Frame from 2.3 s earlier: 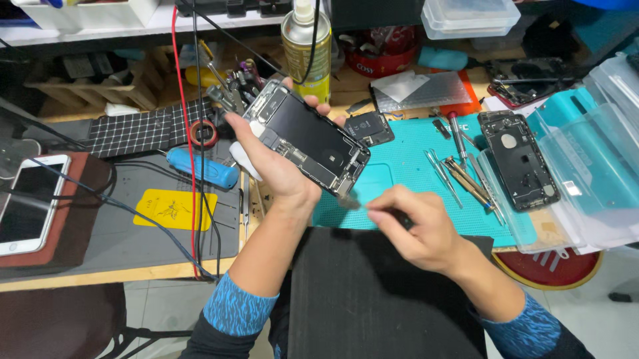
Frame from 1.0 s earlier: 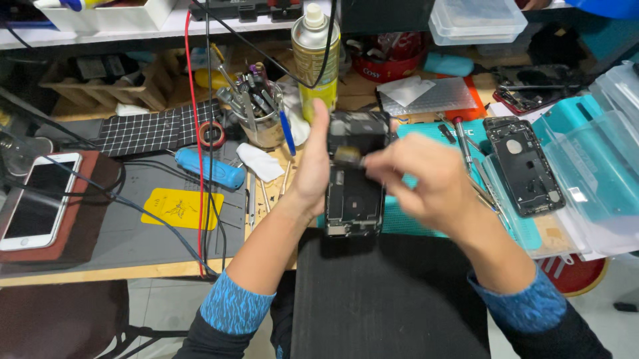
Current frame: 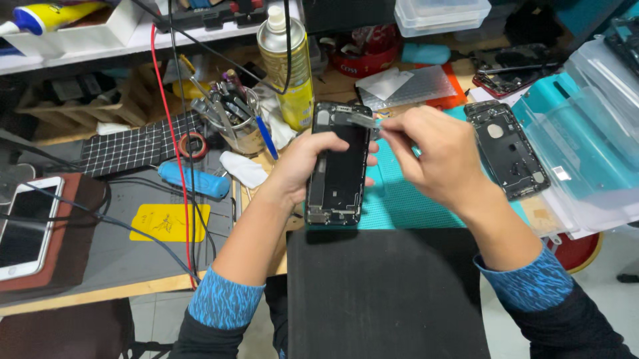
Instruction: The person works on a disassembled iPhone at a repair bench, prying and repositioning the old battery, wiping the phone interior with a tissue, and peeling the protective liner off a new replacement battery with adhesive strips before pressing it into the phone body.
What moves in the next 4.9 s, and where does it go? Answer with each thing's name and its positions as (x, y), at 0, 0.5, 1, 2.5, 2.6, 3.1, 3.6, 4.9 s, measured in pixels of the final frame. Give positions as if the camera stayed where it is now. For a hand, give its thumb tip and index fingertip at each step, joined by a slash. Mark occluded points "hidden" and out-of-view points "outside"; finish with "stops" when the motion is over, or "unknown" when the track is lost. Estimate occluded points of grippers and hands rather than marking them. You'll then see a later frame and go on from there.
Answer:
opened black iPhone body with internal parts: (339, 166) (329, 150) (317, 151) (369, 187) (372, 189) (368, 196) (356, 199) (356, 199)
small brush with clear handle: (369, 123) (409, 137) (409, 167) (467, 108) (448, 115) (414, 157) (415, 165) (397, 166)
black phone battery: (348, 128) (348, 128) (348, 128) (348, 128) (348, 128) (348, 128) (348, 130) (158, 164)
left hand: (343, 141)/(369, 131) (357, 159)/(363, 143) (352, 199)/(364, 186) (374, 214)/(373, 161) (378, 218)/(375, 165) (373, 192)/(366, 163) (333, 146)/(324, 122) (183, 174)/(195, 156)
right hand: (395, 126)/(398, 121) (394, 152)/(383, 136) (394, 193)/(387, 188) (447, 123)/(452, 119) (448, 123)/(450, 121) (410, 175)/(425, 173) (407, 171)/(431, 171) (243, 164)/(246, 157)

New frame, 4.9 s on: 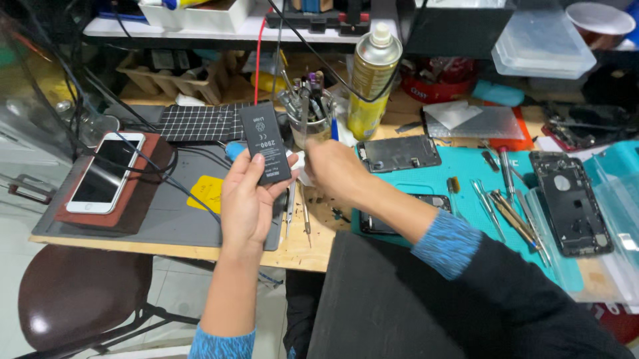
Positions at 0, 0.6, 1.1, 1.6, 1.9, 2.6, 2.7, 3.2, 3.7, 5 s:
black phone battery: (266, 143) (290, 149) (421, 176) (444, 180) (466, 194) (476, 163) (485, 162) (457, 156) (394, 148) (370, 171)
white tissue: (301, 168) (329, 147) (400, 143) (409, 160) (398, 155) (433, 141) (443, 138) (430, 142) (379, 154) (356, 172)
left hand: (258, 157)/(271, 143) (290, 169)/(292, 137) (375, 191)/(384, 148) (392, 184)/(402, 153) (384, 187)/(395, 174) (389, 155)/(397, 136) (396, 155)/(405, 138) (385, 150)/(392, 140) (356, 152)/(365, 139) (332, 156)/(363, 140)
right hand: (306, 161)/(309, 154) (337, 152)/(338, 146) (403, 168)/(389, 160) (416, 162)/(412, 152) (411, 155)/(410, 139) (416, 152)/(417, 154) (426, 147)/(424, 153) (435, 142)/(419, 131) (383, 150)/(381, 136) (366, 206)/(362, 178)

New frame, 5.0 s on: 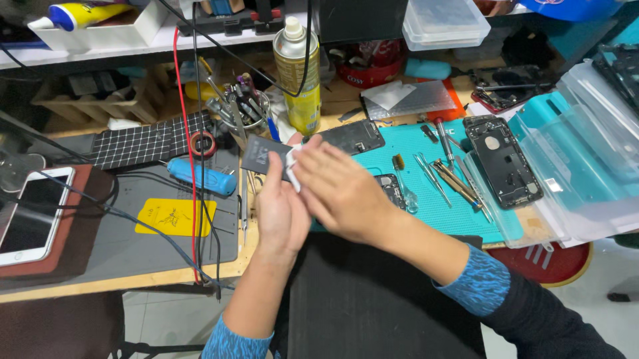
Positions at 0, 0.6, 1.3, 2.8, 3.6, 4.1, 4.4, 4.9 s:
black phone battery: (275, 162) (283, 143) (309, 128) (306, 136) (296, 151) (281, 135) (273, 145) (275, 148)
white tissue: (294, 166) (347, 132) (331, 163) stops
black phone housing with blue adhesive strips: hidden hidden hidden (370, 144) (354, 176) (334, 192) (325, 188) (328, 188)
translucent textured plastic sheet: (409, 99) (409, 99) (399, 98) (471, 89) stops
left hand: (268, 153)/(299, 133) (287, 145)/(308, 138) (313, 125)/(328, 131) (340, 146)/(334, 138) (325, 172)/(329, 148) (292, 187)/(335, 136) (294, 191)/(328, 136) (297, 196)/(330, 142)
right hand: (308, 197)/(298, 170) (349, 126)/(349, 115) (406, 113)/(394, 97) (402, 148)/(408, 145) (376, 168)/(343, 142) (365, 160)/(335, 152) (338, 156)/(330, 133) (328, 158)/(330, 147)

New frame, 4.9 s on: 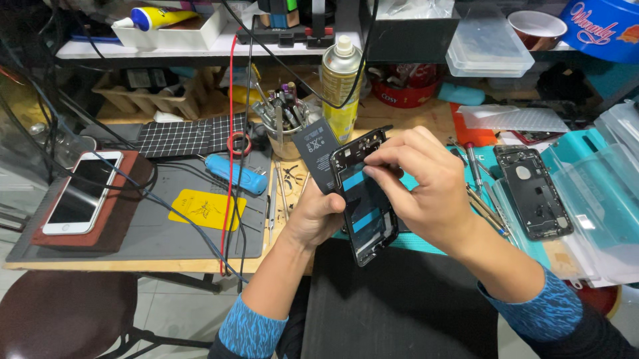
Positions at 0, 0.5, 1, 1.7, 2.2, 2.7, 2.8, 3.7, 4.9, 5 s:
black phone battery: (318, 155) (314, 151) (315, 156) (303, 157) (299, 157) (259, 136) (260, 139) (230, 141) (290, 134) (291, 134)
black phone housing with blue adhesive strips: (364, 197) (360, 197) (363, 204) (354, 191) (350, 194) (323, 179) (322, 172) (300, 154) (333, 193) (336, 192)
left hand: (337, 201)/(368, 154) (331, 188)/(360, 154) (336, 191)/(359, 162) (349, 204)/(342, 163) (340, 197)/(342, 149) (283, 152)/(329, 125) (293, 145)/(326, 122) (298, 141)/(293, 118) (299, 134)/(335, 144) (308, 138)/(335, 144)
right hand: (368, 169)/(373, 159) (365, 178)/(362, 162) (369, 181)/(372, 171) (366, 191)/(370, 184) (370, 201)/(374, 192) (379, 187)/(379, 178) (365, 192)/(370, 179) (351, 217)/(345, 209) (341, 187)/(344, 179) (342, 185)/(347, 172)

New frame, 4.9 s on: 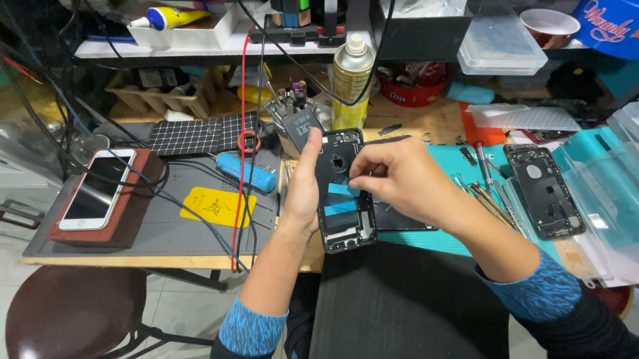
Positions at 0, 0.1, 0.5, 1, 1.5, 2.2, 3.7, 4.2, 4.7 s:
black phone battery: (303, 132) (304, 131) (305, 133) (297, 135) (316, 135) (338, 129) (387, 147) (375, 151) (375, 159)
black phone housing with blue adhesive strips: (344, 190) (348, 190) (344, 190) (341, 186) (366, 177) (443, 134) (421, 118) stops
left hand: (312, 132)/(348, 142) (321, 136)/(347, 142) (336, 149)/(348, 148) (339, 170)/(349, 147) (364, 159)/(364, 144) (381, 142)/(364, 136) (339, 150)/(340, 136) (369, 176)/(361, 138) (373, 179)/(365, 150)
right hand: (353, 184)/(356, 176) (354, 182)/(359, 169) (355, 184)/(366, 171) (365, 162)/(375, 160) (385, 177)/(384, 173) (463, 130)/(463, 134) (409, 134)/(407, 129) (393, 131)/(390, 131) (404, 208)/(398, 198)

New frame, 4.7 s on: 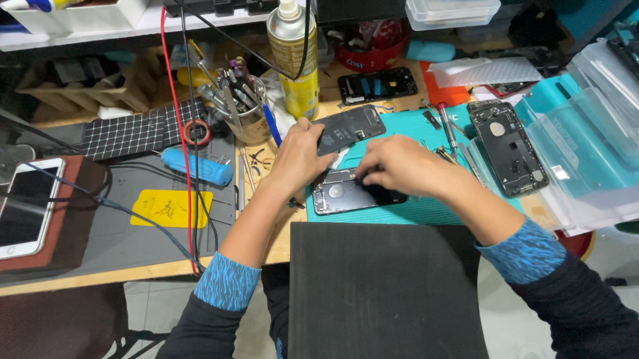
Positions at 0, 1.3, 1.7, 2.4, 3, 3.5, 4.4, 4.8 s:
black phone battery: (334, 136) (328, 138) (326, 131) (321, 136) (330, 139) (329, 168) (300, 149) (300, 149)
white tissue: (339, 158) (339, 158) (339, 158) (338, 194) (374, 197) (338, 198) (367, 139) (364, 143)
left hand: (335, 157)/(322, 126) (331, 160)/(315, 120) (321, 148)/(317, 137) (313, 140)/(312, 133) (324, 156)/(321, 148) (333, 168)/(336, 156) (363, 144)/(366, 136) (366, 145)/(363, 141)
right hand: (368, 184)/(362, 175) (372, 163)/(366, 155) (388, 143)/(386, 136) (344, 194)/(341, 188) (367, 200)/(373, 198) (351, 205)/(351, 199) (375, 135)/(377, 130) (372, 147)/(372, 143)

